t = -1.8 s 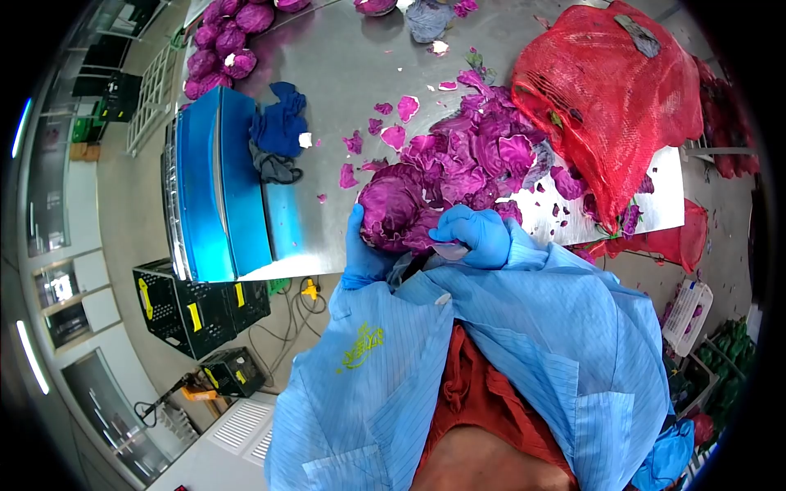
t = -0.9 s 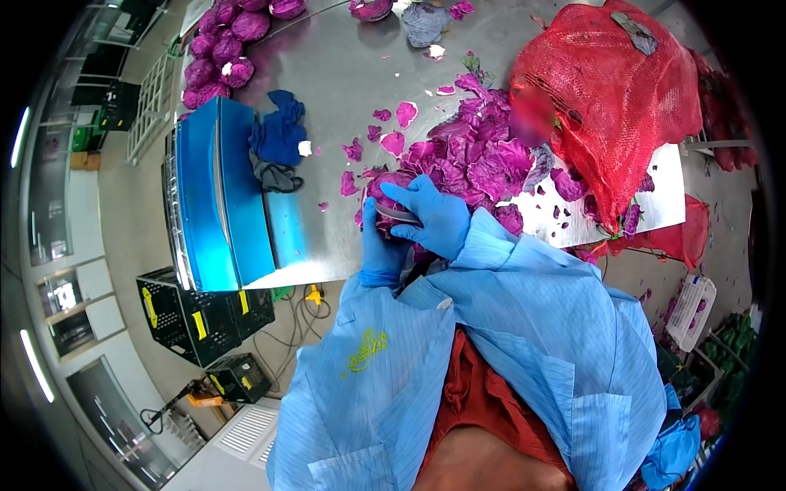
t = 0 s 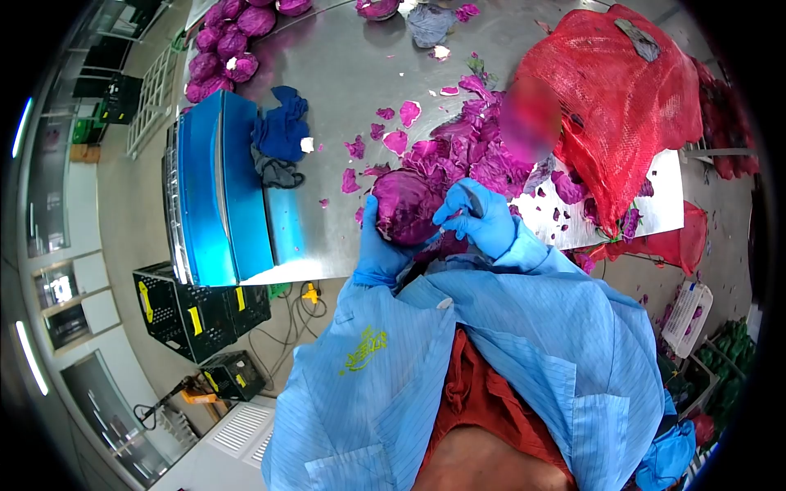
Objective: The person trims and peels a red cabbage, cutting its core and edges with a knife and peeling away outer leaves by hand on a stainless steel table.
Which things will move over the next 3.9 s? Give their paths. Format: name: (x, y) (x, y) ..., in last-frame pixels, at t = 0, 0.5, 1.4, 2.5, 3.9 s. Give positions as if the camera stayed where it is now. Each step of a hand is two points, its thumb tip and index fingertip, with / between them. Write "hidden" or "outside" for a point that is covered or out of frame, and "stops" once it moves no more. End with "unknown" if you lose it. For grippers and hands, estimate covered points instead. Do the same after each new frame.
red cabbage head: (405, 207) (411, 209) (411, 218) (414, 211) (441, 240)
small curved knife: (473, 204) (460, 215) (485, 188) hidden (432, 192)
left hand: (368, 198)/(409, 188) (386, 197)/(411, 186) (398, 228)/(416, 192) (425, 220)/(394, 193) (425, 234)/(439, 206)
right hand: (450, 220)/(445, 211) (440, 224)/(426, 185) (460, 194)/(459, 172) (420, 204)/(411, 182) (428, 200)/(428, 195)

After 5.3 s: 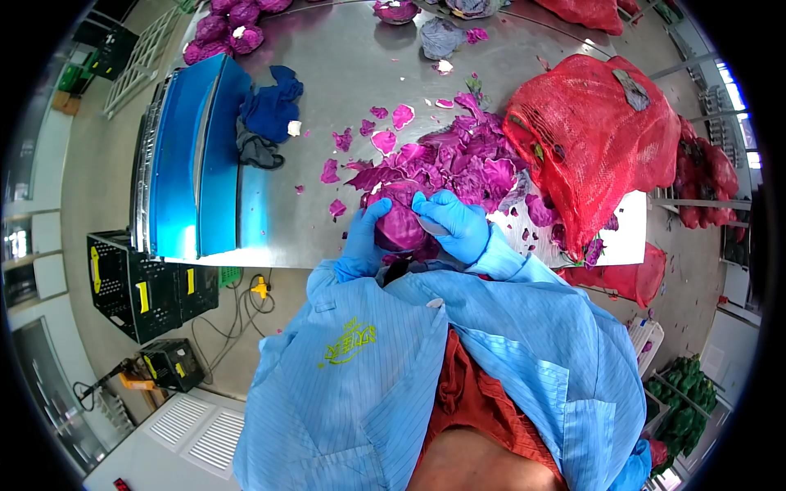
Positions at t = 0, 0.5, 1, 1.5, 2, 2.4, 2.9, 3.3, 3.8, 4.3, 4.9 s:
red cabbage head: (402, 217) (403, 220) (402, 223) (400, 222) (398, 220) (401, 220) (395, 206) (402, 225) (404, 238) (405, 249) hidden
small curved knife: (432, 226) hidden hidden hidden (461, 203) (470, 197) (482, 189) (455, 173) (440, 203) (448, 212) (479, 164)
left hand: (381, 202)/(392, 197) (390, 207)/(376, 199) (393, 212)/(372, 202) (387, 209)/(378, 200) (374, 207)/(376, 201) (384, 208)/(379, 197) (369, 206)/(380, 188) (370, 238)/(380, 190) (371, 246)/(394, 203) (389, 252)/(381, 213) unknown
right hand: (421, 223)/(415, 205) (421, 215)/(413, 201) (426, 235)/(421, 220) (420, 225)/(402, 202) (441, 208)/(430, 195) (423, 231)/(400, 196) (459, 194)/(443, 189) (429, 190)/(420, 165) (422, 204)/(413, 192) (431, 205)/(433, 212) (454, 162)/(447, 172)

